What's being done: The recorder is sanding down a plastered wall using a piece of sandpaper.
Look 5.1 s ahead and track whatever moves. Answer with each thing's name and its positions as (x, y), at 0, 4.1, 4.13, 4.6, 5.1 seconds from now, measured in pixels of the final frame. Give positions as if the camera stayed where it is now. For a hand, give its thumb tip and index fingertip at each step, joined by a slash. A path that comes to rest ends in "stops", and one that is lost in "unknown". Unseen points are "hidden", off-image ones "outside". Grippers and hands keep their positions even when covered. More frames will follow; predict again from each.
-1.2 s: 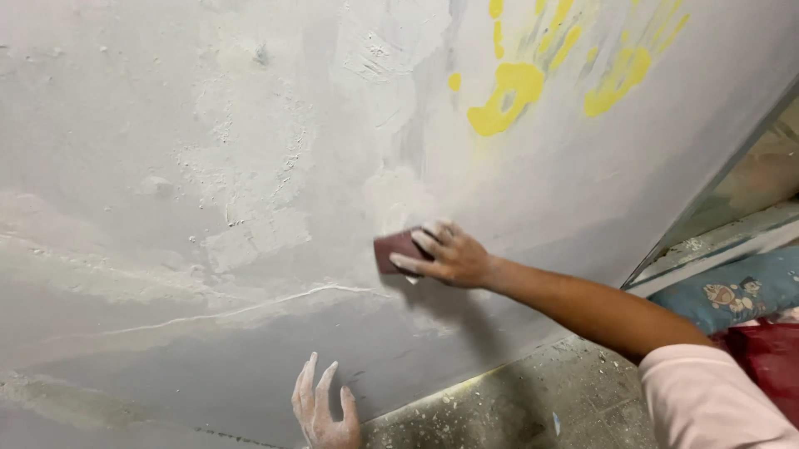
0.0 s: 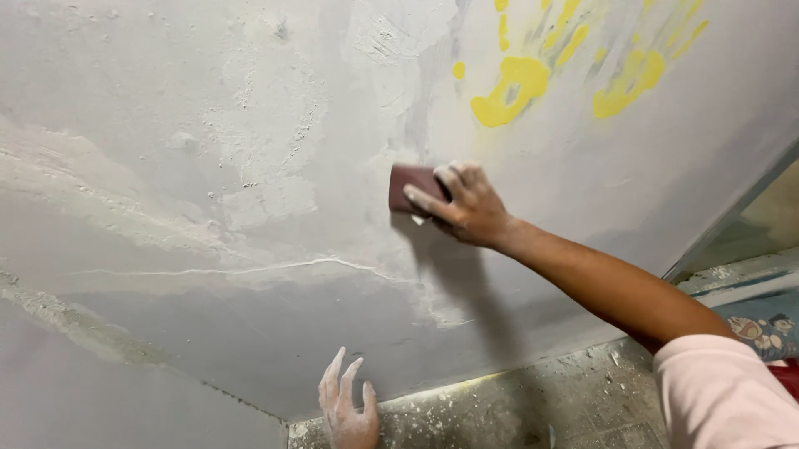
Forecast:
folded maroon sandpaper: (416, 191) (333, 140) (334, 141) (250, 121) outside
right hand: (425, 212)/(412, 186) (354, 146)/(326, 124) (354, 153)/(318, 142) (270, 150)/(247, 115) (286, 52)/outside

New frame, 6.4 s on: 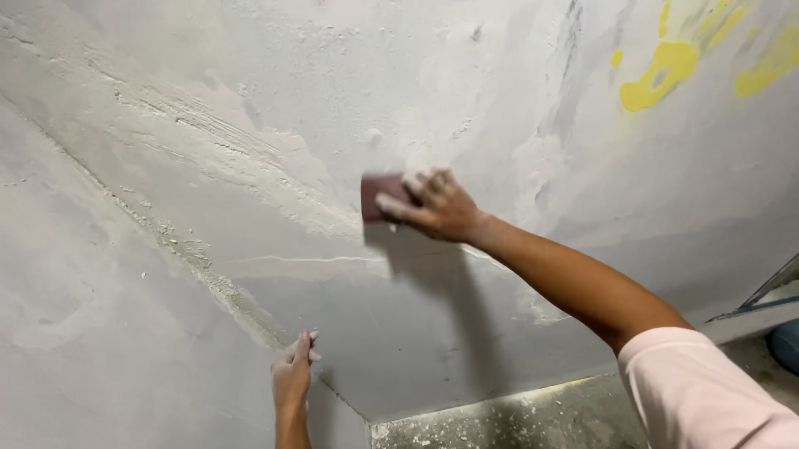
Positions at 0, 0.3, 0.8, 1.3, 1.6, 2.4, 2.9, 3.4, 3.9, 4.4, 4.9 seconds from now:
folded maroon sandpaper: (387, 198) (409, 155) (379, 252) (248, 155) (284, 224) (200, 110) (285, 206) (356, 270) (339, 235) (309, 287) (339, 281)
left hand: (309, 339)/(315, 346) (294, 311)/(292, 304) (245, 278)/(232, 248) (103, 315)/(90, 290) (108, 318)/(92, 298) (110, 312)/(94, 303) (107, 313)/(94, 309) (111, 308)/(99, 312) (96, 313)/(88, 314) (99, 312)/(97, 306) (104, 312)/(100, 313)
right hand: (406, 210)/(389, 200) (418, 185)/(410, 157) (399, 260)/(376, 260) (276, 186)/(241, 166) (310, 225)/(278, 226) (228, 151)/(191, 127) (311, 219)/(277, 210) (377, 275)/(346, 273) (362, 251)/(335, 240) (333, 303)/(310, 293) (352, 293)/(324, 288)

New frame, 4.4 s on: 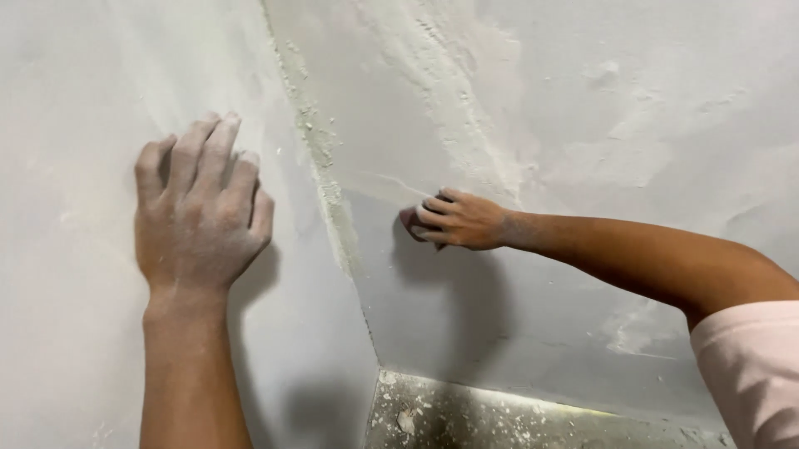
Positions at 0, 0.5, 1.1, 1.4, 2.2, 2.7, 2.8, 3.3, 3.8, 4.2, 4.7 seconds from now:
folded maroon sandpaper: (418, 224) (454, 231) (391, 196) (485, 194) (423, 47) outside outside outside outside outside (403, 126)
left hand: (242, 173)/(240, 165) (244, 174)/(237, 174) (215, 181)/(219, 178) (199, 192)/(217, 183) (244, 177)/(243, 165) stops
right hand: (437, 251)/(417, 232) (462, 248)/(437, 232) (402, 221)/(383, 198) (487, 228)/(475, 200) outside unknown

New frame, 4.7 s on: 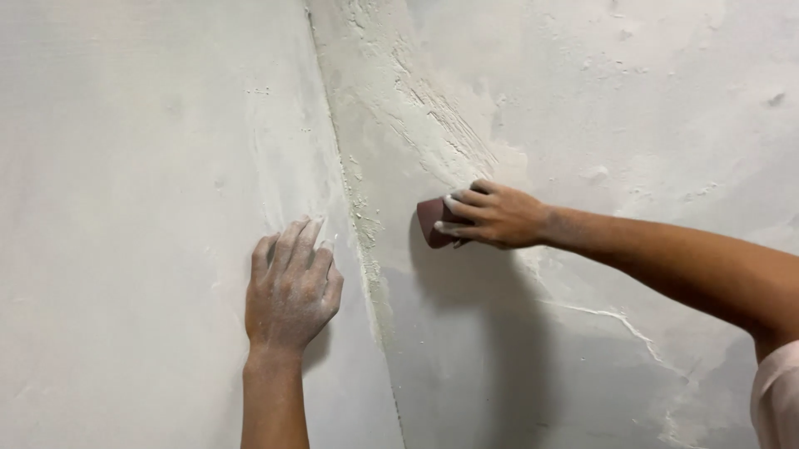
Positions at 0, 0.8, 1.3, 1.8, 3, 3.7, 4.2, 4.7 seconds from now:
folded maroon sandpaper: (439, 222) (452, 161) (444, 202) (374, 71) (385, 113) (361, 99) (361, 127) (367, 178)
right hand: (464, 236)/(437, 227) (455, 196)/(453, 162) (449, 233)/(443, 204) (381, 103)/(379, 80) (404, 159)/(383, 131) (370, 147)/(365, 113) (369, 166)/(361, 137) (380, 204)/(366, 180)

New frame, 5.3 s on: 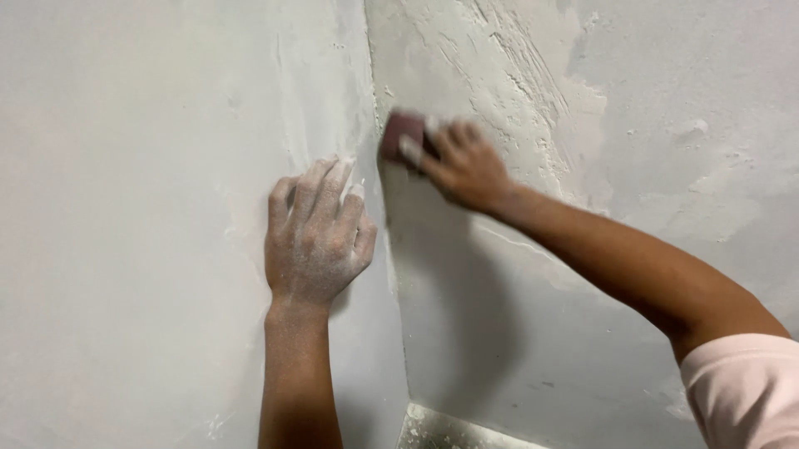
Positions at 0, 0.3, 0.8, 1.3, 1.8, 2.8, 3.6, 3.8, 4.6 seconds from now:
folded maroon sandpaper: (406, 137) (397, 185) (399, 104) (420, 83) (464, 183) (439, 87) (546, 208) (578, 198) outside
left hand: (352, 207)/(351, 200) (353, 207)/(352, 203) (354, 208)/(354, 203) (354, 207)/(352, 202) (349, 204)/(347, 210) (342, 204)/(343, 200) (347, 203)/(346, 202) (351, 205)/(347, 203) (335, 211)/(329, 203)
right hand: (416, 170)/(406, 142) (408, 208)/(393, 186) (400, 156)/(396, 122) (426, 134)/(421, 99) (491, 200)/(468, 182) (447, 138)/(452, 94) (572, 231)/(560, 204) (611, 205)/(585, 187) outside

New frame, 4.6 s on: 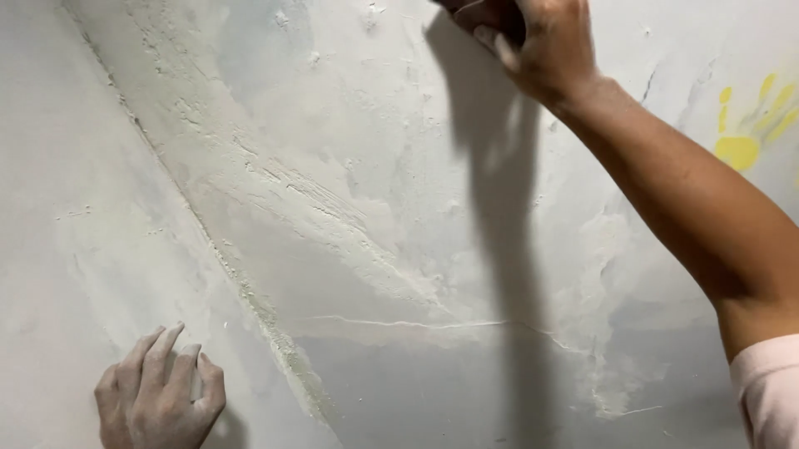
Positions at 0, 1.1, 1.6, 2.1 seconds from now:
folded maroon sandpaper: (481, 15) (409, 58) (332, 61) (313, 47)
left hand: (197, 359)/(190, 354) (214, 401)/(209, 399) (212, 417)/(204, 412) (208, 407)/(201, 395)
right hand: (464, 46)/(473, 5) (429, 81)/(415, 49) (340, 84)/(335, 39) (324, 71)/(324, 23)

